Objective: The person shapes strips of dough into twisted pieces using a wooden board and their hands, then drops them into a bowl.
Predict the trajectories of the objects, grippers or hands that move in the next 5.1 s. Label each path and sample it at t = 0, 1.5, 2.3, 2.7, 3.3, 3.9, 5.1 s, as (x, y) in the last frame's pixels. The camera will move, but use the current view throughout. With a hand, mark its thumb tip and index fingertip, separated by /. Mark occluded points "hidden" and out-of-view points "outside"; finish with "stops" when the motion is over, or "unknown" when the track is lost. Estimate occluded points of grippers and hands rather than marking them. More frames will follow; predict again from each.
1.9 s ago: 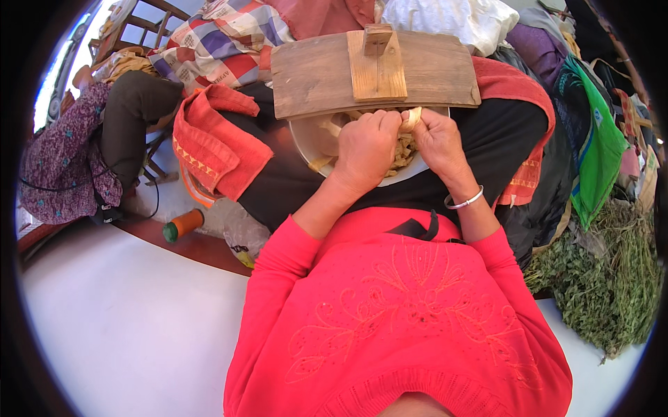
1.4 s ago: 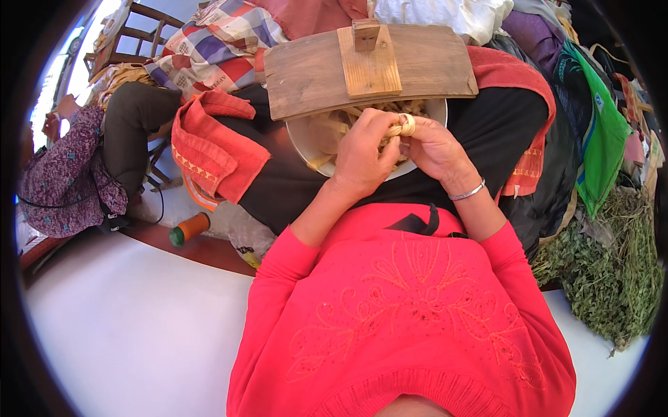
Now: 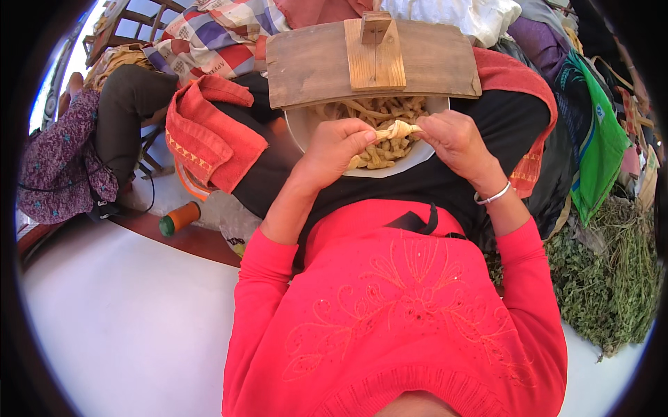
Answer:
long pale yellow dough strip: (395, 130) (377, 68) (375, 115) (431, 92) (404, 111) (403, 110) (399, 115)
left hand: (371, 132)/(371, 138) (356, 66)/(360, 70) (369, 92)/(361, 108) (437, 130)/(437, 93) (408, 134)/(415, 141) (406, 131)/(409, 137) (387, 112)/(392, 123)
right hand: (423, 126)/(424, 124) (398, 64)/(396, 66) (394, 111)/(409, 121) (422, 88)/(415, 65) (401, 104)/(387, 101) (401, 106)/(390, 106) (411, 110)/(410, 107)

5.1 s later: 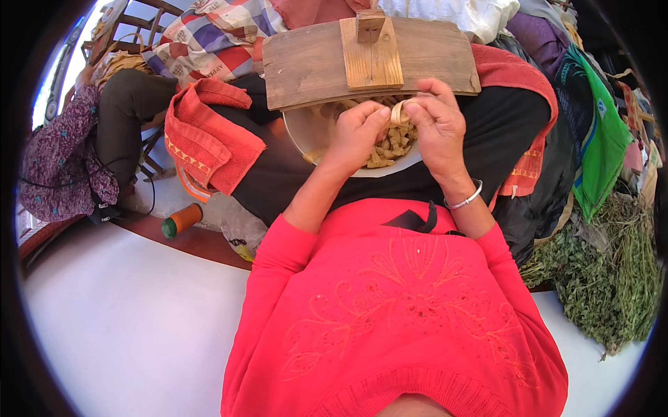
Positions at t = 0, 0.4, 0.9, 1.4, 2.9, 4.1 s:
long pale yellow dough strip: (397, 115) (390, 121) (399, 123) (394, 113) (410, 214) (384, 127)
left hand: (385, 111)/(390, 123) (371, 126)/(369, 123) (378, 124)/(375, 120) (380, 110)/(380, 114) (414, 139)/(413, 154) (380, 151)/(378, 154)
right hand: (408, 109)/(408, 107) (419, 114)/(415, 114) (420, 123)/(422, 112) (414, 110)/(411, 115) (410, 242)/(395, 242) (393, 128)/(400, 131)

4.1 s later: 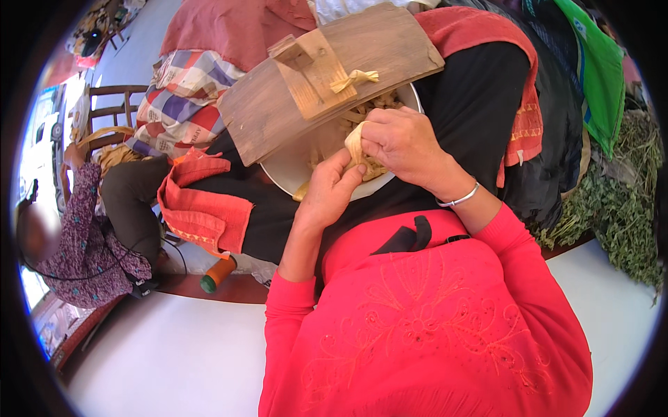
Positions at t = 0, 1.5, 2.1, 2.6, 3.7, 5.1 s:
long pale yellow dough strip: (356, 144) (338, 133) (324, 88) (294, 91) (333, 176) (350, 192)
left hand: (361, 168)/(362, 171) (330, 152)/(328, 148) (304, 100)/(312, 92) (287, 94)/(285, 91) (345, 174)/(334, 159) (322, 195)/(340, 151)
right hand: (363, 143)/(372, 142) (368, 90)/(358, 72) (366, 66)/(377, 78) (370, 75)/(381, 72) (354, 169)/(361, 163) (355, 236)/(333, 227)

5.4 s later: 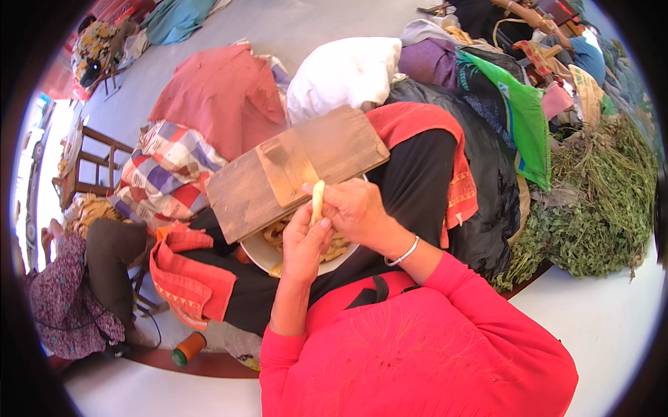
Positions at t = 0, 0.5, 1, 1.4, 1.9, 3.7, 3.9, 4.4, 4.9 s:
long pale yellow dough strip: (317, 201) (329, 213) (326, 210) (319, 220) (322, 210) (329, 236) (335, 237) (358, 321) (329, 195)
left hand: (327, 219)/(326, 197) (326, 225)/(324, 209) (315, 221)/(319, 225) (308, 232)/(304, 228) (308, 216)/(311, 221) (340, 243)/(341, 242) (324, 247)/(321, 249) (328, 296)/(348, 272) (334, 215)/(337, 212)
right hand: (319, 202)/(310, 193) (327, 210)/(317, 214) (330, 202)/(327, 198) (336, 218)/(336, 204) (328, 191)/(324, 190) (319, 221)/(331, 216) (325, 209)/(348, 207) (367, 326)/(342, 320) (327, 189)/(322, 186)

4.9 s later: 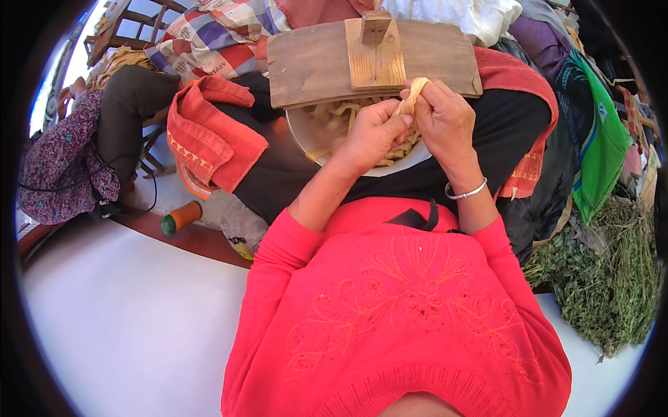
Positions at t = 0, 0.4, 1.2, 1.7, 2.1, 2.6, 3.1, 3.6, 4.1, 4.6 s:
long pale yellow dough strip: (411, 98) (404, 116) (392, 110) (387, 91) (375, 66) (379, 90) (387, 195) (425, 106) (400, 117) (399, 117)
left hand: (408, 121)/(411, 120) (400, 124)/(403, 111) (380, 115)/(378, 108) (369, 91)/(370, 93) (358, 62)/(358, 64) (365, 89)/(365, 93) (376, 162)/(375, 163) (431, 133)/(437, 98) (402, 128)/(398, 128) (388, 121)/(395, 101)
right hand: (413, 90)/(409, 85) (402, 113)/(389, 117) (406, 96)/(402, 77) (409, 92)/(403, 88) (398, 61)/(395, 55) (398, 81)/(400, 73) (404, 187)/(411, 191) (424, 102)/(413, 82) (410, 110)/(411, 108) (395, 114)/(383, 120)

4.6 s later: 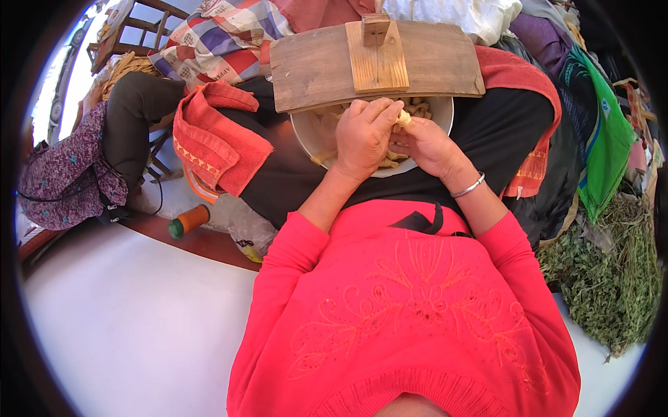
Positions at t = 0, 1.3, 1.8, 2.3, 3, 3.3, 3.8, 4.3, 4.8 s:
long pale yellow dough strip: (403, 119) (401, 109) (389, 66) (353, 79) (336, 140) (547, 155) (422, 125) (417, 100) (393, 109)
left hand: (392, 123)/(399, 103) (387, 113)/(381, 108) (362, 66)/(367, 67) (344, 80)/(342, 84) (428, 244)/(420, 219) (478, 121)/(489, 143) (407, 133)/(409, 122) (407, 106)/(405, 101) (378, 122)/(377, 124)
right hand: (399, 116)/(387, 122) (410, 114)/(419, 124) (416, 73)/(425, 84) (418, 93)/(417, 70) (401, 203)/(411, 196) (494, 164)/(464, 134) (415, 123)/(420, 128) (413, 108)/(408, 103) (447, 74)/(446, 62)

